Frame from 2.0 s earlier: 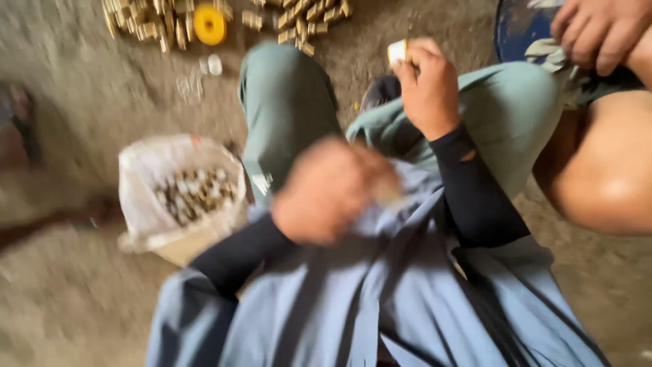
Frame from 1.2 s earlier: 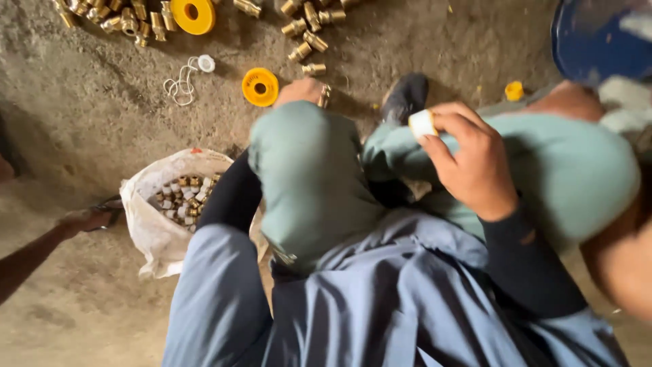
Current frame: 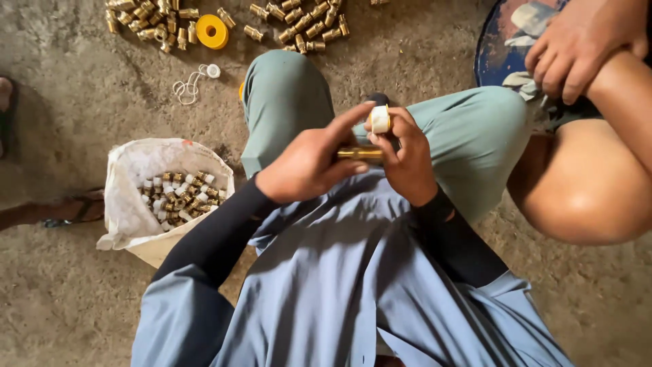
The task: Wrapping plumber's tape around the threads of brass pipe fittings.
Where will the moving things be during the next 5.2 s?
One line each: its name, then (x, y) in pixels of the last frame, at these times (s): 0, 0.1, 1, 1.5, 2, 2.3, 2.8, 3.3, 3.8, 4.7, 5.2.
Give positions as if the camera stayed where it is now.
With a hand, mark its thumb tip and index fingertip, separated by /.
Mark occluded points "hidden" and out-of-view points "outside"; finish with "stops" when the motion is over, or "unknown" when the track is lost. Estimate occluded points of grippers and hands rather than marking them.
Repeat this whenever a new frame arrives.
white tape roll with yellow core: (380, 119) (376, 130) (375, 166) (383, 138) (362, 124) (374, 138) (353, 137) (359, 117) (381, 84) (357, 78) (353, 72)
brass pipe fitting: (360, 154) (363, 161) (275, 227) (337, 189) (335, 195) (328, 193) (319, 195) (314, 192) hidden hidden hidden
brass pipe fitting: hidden hidden hidden hidden hidden hidden hidden hidden hidden (296, 50) (276, 67)
left hand: (357, 166)/(363, 107) (367, 170)/(374, 114) (352, 163)/(343, 137) (356, 155)/(348, 145) (354, 152)/(346, 146) (348, 149)/(339, 142) (351, 153)/(340, 141) (357, 176)/(361, 157) (188, 186)/(182, 172) (292, 59)/(291, 54) (279, 80)/(273, 69)
right hand: (375, 133)/(371, 123) (376, 142)/(372, 130) (379, 169)/(368, 164) (394, 142)/(375, 133) (375, 154)/(360, 144) (388, 152)/(372, 138) (368, 162)/(363, 146) (366, 121)/(370, 117) (382, 87)/(385, 84) (355, 85)/(359, 81) (355, 78)/(360, 75)

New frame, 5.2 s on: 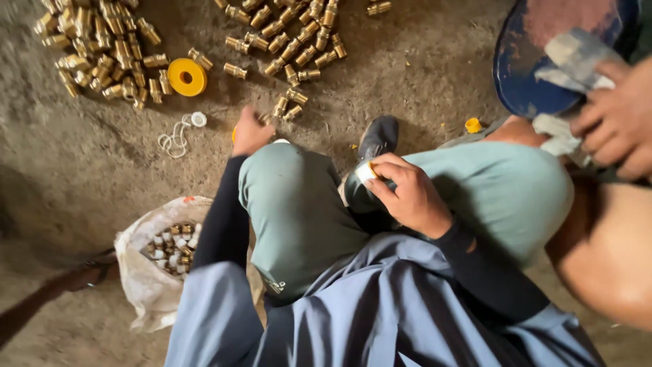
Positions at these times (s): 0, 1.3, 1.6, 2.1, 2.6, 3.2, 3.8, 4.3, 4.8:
white tape roll with yellow core: (367, 172) hidden (432, 245) (400, 278) (432, 297) (404, 245) (430, 199) (411, 183) (409, 177)
brass pipe fitting: (264, 120) (438, 331) (423, 315) (406, 315) (395, 297) (394, 283) hidden hidden hidden
brass pipe fitting: (280, 106) (280, 106) (280, 106) (280, 106) (280, 106) (280, 106) (280, 106) (274, 116) (267, 128)
left hand: (268, 126)/(258, 113) (438, 335)/(433, 327) (424, 311)/(416, 303) (409, 308)/(398, 306) (399, 290)/(386, 289) (402, 293)/(401, 276) (204, 246)/(195, 236) (296, 125)/(297, 112) (265, 132)/(271, 118)
right hand: (370, 180)/(374, 174) (444, 273)/(426, 254) (445, 278)/(433, 257) (415, 276)/(408, 263) (432, 306)/(412, 287) (404, 256)/(403, 249) (432, 206)/(433, 203) (410, 190)/(415, 183) (415, 180)/(410, 182)

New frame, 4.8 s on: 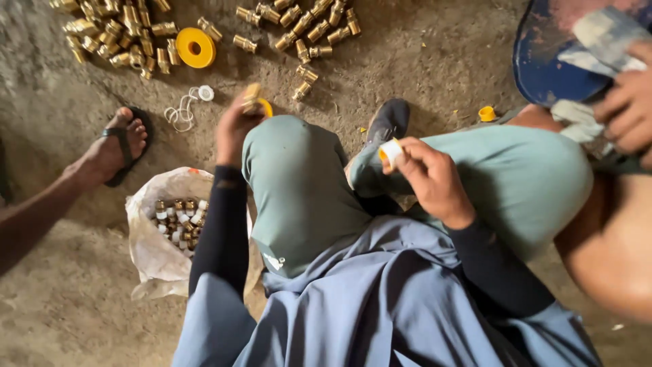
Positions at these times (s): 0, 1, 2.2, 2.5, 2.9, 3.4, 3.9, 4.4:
white tape roll with yellow core: (390, 154) (416, 254) (379, 253) (366, 262) (397, 258) (397, 256) (382, 267) (371, 293)
brass pipe fitting: (251, 99) outside outside outside outside outside outside outside
red and yellow snack packet: hidden outside (311, 360) (432, 348) (505, 300) (496, 335) (515, 311) (492, 224)
left hand: (244, 103)/(253, 88) (403, 295)/(405, 254) (351, 265)/(362, 222) (353, 280)/(376, 245) (378, 275)/(400, 241) (376, 274)/(398, 238) (364, 287)/(387, 248) (348, 316)/(369, 270)
right hand: (395, 158)/(391, 160) (417, 264)/(414, 257) outside/(303, 319) (403, 330)/(439, 297) (559, 258)/(556, 249) (456, 298)/(528, 298) (494, 279)/(537, 263) (481, 213)/(496, 195)

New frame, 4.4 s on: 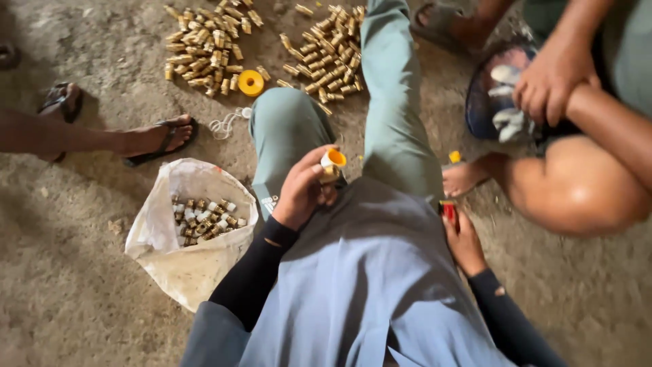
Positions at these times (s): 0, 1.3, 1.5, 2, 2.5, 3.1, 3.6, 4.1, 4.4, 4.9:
white tape roll with yellow core: (334, 159) (343, 108) (344, 105) (341, 107) (342, 109) (337, 103) (338, 103) (340, 101) (341, 106) (336, 105)
brass pipe fitting: (328, 174) (343, 120) (344, 118) (343, 118) (344, 121) (340, 115) (341, 116) (343, 115) (345, 119) (340, 118)
red and yellow snack packet: (448, 212) (457, 220) (462, 218) (456, 215) hidden hidden hidden hidden hidden hidden
left hand: (316, 165)/(335, 149) (334, 112)/(346, 107) (336, 110)/(349, 106) (335, 109)/(346, 110) (338, 110)/(348, 114) (332, 109)/(342, 107) stops
right hand: (444, 220)/(454, 207) (459, 235)/(460, 217) (459, 232)/(459, 225) (458, 222)/(450, 229) (455, 246)/(452, 253) (455, 253)/(447, 244) (445, 228)/(438, 220) (450, 234)/(446, 226) (445, 238)/(451, 233) (447, 241)/(446, 236)

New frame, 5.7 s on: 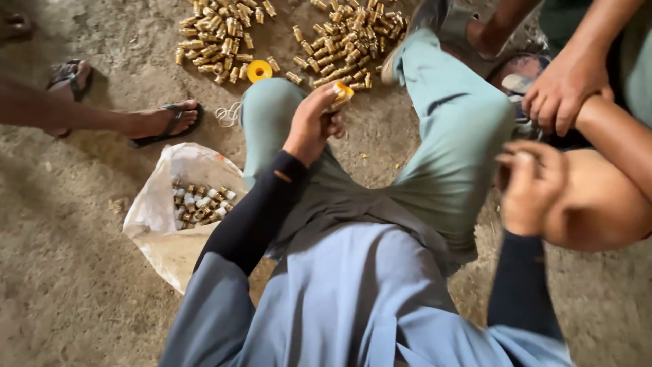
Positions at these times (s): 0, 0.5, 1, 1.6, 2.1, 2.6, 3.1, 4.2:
white tape roll with yellow core: (342, 91) (398, 45) (446, 7) (419, 31) (433, 36) (439, 41) (438, 60) (444, 29)
brass pipe fitting: (337, 103) (391, 65) (423, 5) (406, 6) outside (433, 26) (429, 30) (422, 22)
left hand: (331, 91)/(344, 85) (388, 50)/(405, 32) (424, 11)/outside (422, 18)/outside outside (439, 32)/(444, 9) (435, 48)/(438, 21) (420, 24)/(412, 11)
right hand: (519, 157)/(515, 150) (405, 68)/(417, 45) (439, 21)/(438, 15) (415, 41)/(416, 38) (428, 48)/(427, 43) (432, 49)/(429, 38) (440, 65)/(433, 58) (440, 75)/(432, 76)

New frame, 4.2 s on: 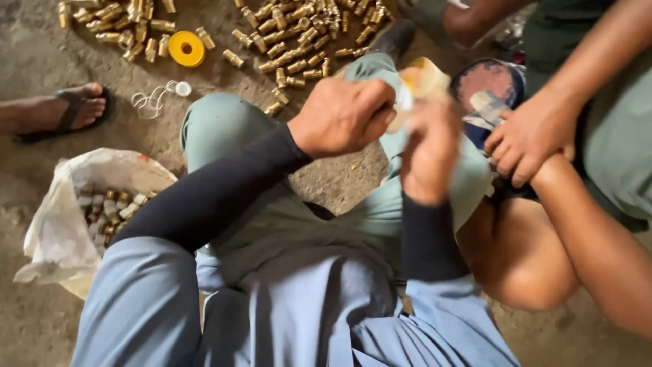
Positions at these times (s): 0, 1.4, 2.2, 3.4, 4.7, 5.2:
white tape roll with yellow core: (423, 80) (403, 91) (358, 96) (390, 151) (378, 192) (384, 201)
brass pipe fitting: (395, 107) (407, 180) hidden hidden hidden hidden
brass pipe fitting: (273, 108) (273, 108) (273, 108) (391, 162) (376, 150) (384, 157)
left hand: (393, 107)/(385, 93) (386, 172)/(400, 149) (251, 126)/(247, 116) (383, 181)/(393, 151) (374, 164)/(373, 141) (379, 171)/(378, 148)
right hand: (410, 133)/(403, 130) (398, 99)/(399, 97) (356, 103)/(361, 98) (387, 169)/(389, 153) (380, 200)/(376, 196) (382, 210)/(377, 198)

